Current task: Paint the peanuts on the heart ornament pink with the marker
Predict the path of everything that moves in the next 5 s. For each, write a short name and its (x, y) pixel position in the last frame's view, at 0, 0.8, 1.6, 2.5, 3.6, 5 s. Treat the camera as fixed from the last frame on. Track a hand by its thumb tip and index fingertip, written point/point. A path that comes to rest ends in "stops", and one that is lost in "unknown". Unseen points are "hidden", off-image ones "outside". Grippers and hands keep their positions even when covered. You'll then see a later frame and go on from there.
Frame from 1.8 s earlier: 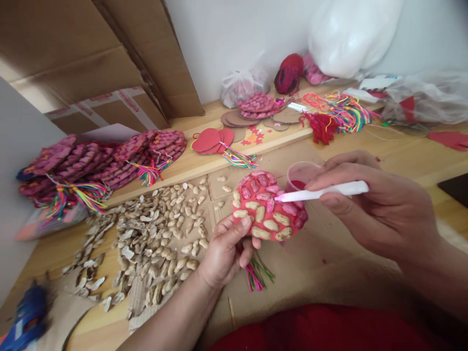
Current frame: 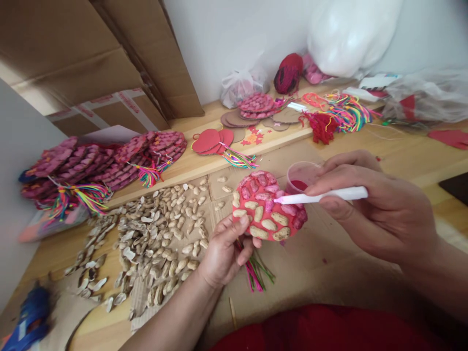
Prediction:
white marker with pink tip: (320, 196) (321, 198) (325, 198) (327, 197) (322, 199) (313, 210)
left hand: (250, 216)/(256, 228) (251, 215)/(256, 226) (252, 216)/(256, 227) (258, 224)/(259, 232) (256, 223)/(260, 231) (263, 223)/(262, 233)
right hand: (320, 198)/(311, 192) (316, 202)/(310, 194) (319, 202)/(314, 195) (325, 200)/(320, 191) (319, 200)/(310, 195) (306, 214)/(297, 211)

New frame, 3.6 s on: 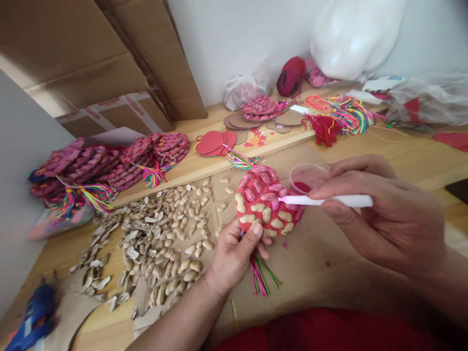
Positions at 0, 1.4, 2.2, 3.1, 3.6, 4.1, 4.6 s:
white marker with pink tip: (325, 201) (316, 212) (304, 207) (313, 203) (322, 194) (323, 191) (319, 191)
left hand: (259, 224)/(262, 233) (266, 225)/(265, 235) (269, 224)/(268, 233) (269, 223)/(268, 234) (259, 218)/(261, 228) stops
right hand: (322, 202)/(313, 197) (309, 216)/(300, 213) (297, 212)/(294, 204) (303, 205)/(304, 197) (315, 195)/(311, 190) stops

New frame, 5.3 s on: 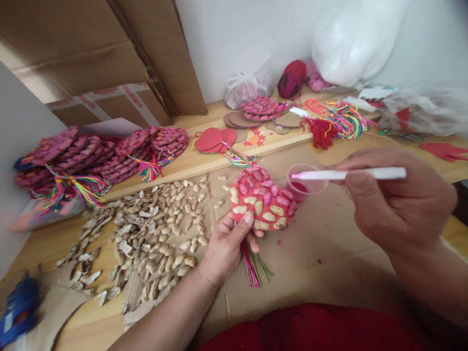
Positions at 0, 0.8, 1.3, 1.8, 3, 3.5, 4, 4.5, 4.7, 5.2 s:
white marker with pink tip: (349, 175) (316, 177) (315, 177) (352, 175) (320, 207) (320, 207) (315, 207) (317, 207) (326, 204) (320, 207)
right hand: (342, 174)/(340, 168) (309, 175)/(313, 174) (308, 175)/(310, 175) (342, 173)/(344, 170) (311, 209)/(310, 205) (308, 207)/(311, 205) (310, 210)/(305, 209) (316, 210)/(310, 209) (318, 208)/(312, 205) (312, 210)/(307, 208)

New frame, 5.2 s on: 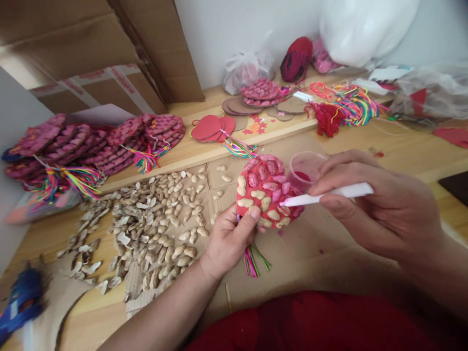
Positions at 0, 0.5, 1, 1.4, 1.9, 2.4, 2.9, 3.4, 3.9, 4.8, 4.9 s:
white marker with pink tip: (326, 196) (325, 197) (329, 197) (329, 196) (336, 193) (347, 190) (345, 194) (355, 191) (340, 196) stops
left hand: (258, 207)/(260, 222) (260, 207)/(261, 221) (258, 208)/(261, 221) (257, 210)/(260, 223) (257, 207)/(258, 219) (251, 204)/(252, 214) stops
right hand: (317, 200)/(312, 197) (317, 201)/(313, 199) (322, 199)/(317, 197) (323, 199)/(319, 198) (326, 196)/(325, 197) (336, 195)/(333, 193) (338, 199)/(335, 197) (343, 195)/(339, 193) (336, 201)/(332, 197) (329, 200)/(325, 197) (331, 201)/(325, 197)

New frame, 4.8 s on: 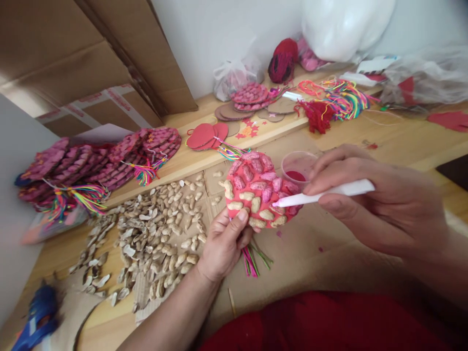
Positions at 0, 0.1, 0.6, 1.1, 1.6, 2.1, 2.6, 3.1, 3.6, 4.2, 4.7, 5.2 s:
white marker with pink tip: (323, 195) (322, 196) (344, 183) (319, 165) (314, 165) (312, 167) (309, 165) (348, 168) (317, 187) (317, 188) (323, 190) (331, 190)
right hand: (315, 200)/(310, 197) (317, 200)/(310, 197) (338, 180)/(332, 181) (312, 157)/(316, 158) (305, 158)/(311, 159) (302, 161)/(308, 161) (299, 162)/(305, 161) (343, 158)/(338, 160) (310, 191)/(309, 192) (313, 191)/(310, 191) (316, 191)/(315, 193) (323, 190)/(320, 194)

